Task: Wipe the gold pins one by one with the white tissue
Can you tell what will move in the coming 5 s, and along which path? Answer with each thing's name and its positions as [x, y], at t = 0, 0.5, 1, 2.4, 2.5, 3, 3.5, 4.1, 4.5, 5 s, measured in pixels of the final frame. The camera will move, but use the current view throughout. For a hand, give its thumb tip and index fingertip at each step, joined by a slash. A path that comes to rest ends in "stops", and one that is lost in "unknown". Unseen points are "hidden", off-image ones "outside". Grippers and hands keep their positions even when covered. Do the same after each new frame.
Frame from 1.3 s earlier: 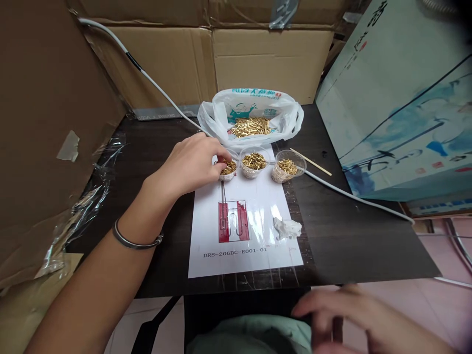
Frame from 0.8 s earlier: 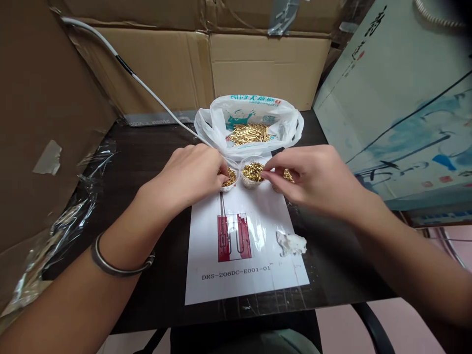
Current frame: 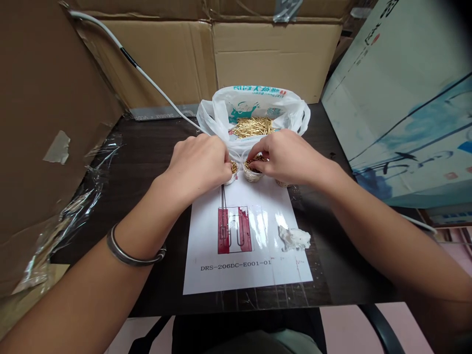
left hand: [230, 165]/[221, 166] [229, 164]/[229, 164] [246, 182]/[244, 182] [244, 212]/[244, 213] [243, 212]/[244, 214] [246, 210]/[247, 212] [246, 213]/[245, 215] [246, 212]/[246, 214] [246, 212]/[248, 213] [246, 212]/[249, 213]
right hand: [255, 163]/[250, 165] [254, 163]/[251, 166] [257, 151]/[255, 154] [253, 206]/[248, 208] [254, 206]/[249, 208] [255, 205]/[253, 207] [252, 210]/[251, 213] [252, 210]/[250, 212] [252, 210]/[252, 211] [289, 248]/[285, 232]

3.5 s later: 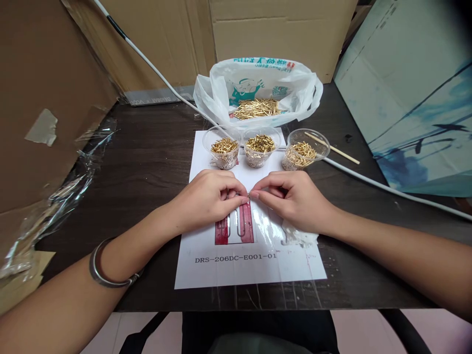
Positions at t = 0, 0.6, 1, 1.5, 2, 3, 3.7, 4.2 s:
crumpled white tissue: [299, 237] [299, 237] [299, 237] [300, 230] [271, 187] [268, 192] stops
right hand: [253, 195]/[252, 200] [253, 196]/[251, 199] [253, 196]/[253, 198] [296, 239]/[291, 221] [254, 187]/[254, 185] [254, 194]/[252, 195] stops

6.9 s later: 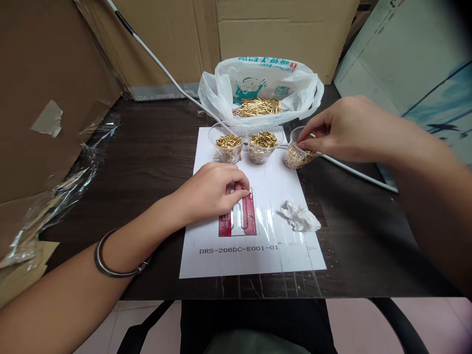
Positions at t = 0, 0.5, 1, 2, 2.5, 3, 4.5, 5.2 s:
small gold pin: hidden [298, 141] [249, 183] [253, 182] [252, 184] [251, 181] hidden hidden
right hand: [296, 145]/[302, 143] [302, 138]/[314, 139] [250, 183]/[249, 188] [254, 182]/[252, 185] [251, 191]/[250, 188] [251, 185]/[254, 186] stops

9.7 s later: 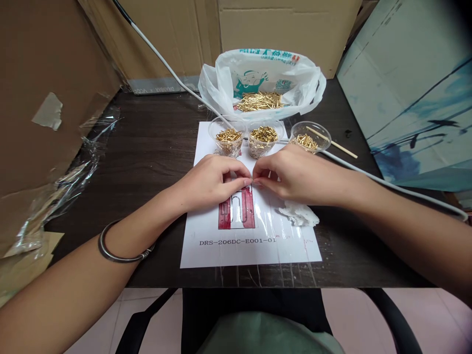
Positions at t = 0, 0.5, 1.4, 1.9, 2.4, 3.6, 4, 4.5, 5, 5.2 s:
crumpled white tissue: [299, 214] [299, 214] [299, 214] [293, 207] [262, 176] stops
right hand: [258, 181]/[257, 186] [257, 173]/[254, 179] [253, 174]/[253, 181] [286, 206]/[285, 204] [254, 171]/[254, 174] [263, 179]/[247, 174] [252, 176]/[248, 169] [255, 175]/[249, 172] [252, 176]/[251, 178] [255, 177]/[251, 180]

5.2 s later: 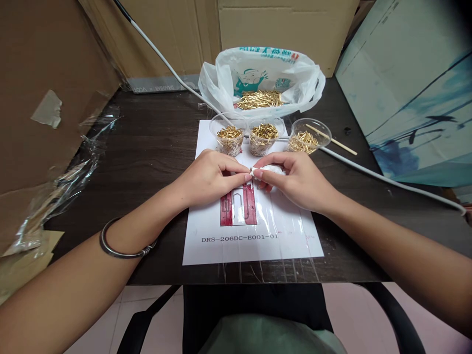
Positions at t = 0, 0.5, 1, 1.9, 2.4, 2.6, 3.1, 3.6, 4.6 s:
small gold pin: hidden hidden hidden hidden [247, 177] [246, 177] [247, 177] [252, 175] [254, 162]
left hand: [251, 177]/[249, 187] [253, 177]/[253, 184] [252, 179]/[254, 182] [252, 180]/[254, 184] [244, 177]/[249, 181] [242, 177]/[249, 182] [240, 174]/[248, 178] [250, 177]/[248, 182] [252, 165]/[255, 164]
right hand: [256, 173]/[252, 176] [254, 171]/[253, 176] [255, 172]/[256, 176] [259, 174]/[258, 177] [257, 175]/[253, 179] [254, 177]/[252, 179] [255, 172]/[255, 178] [254, 169]/[256, 180] [258, 162]/[256, 170]

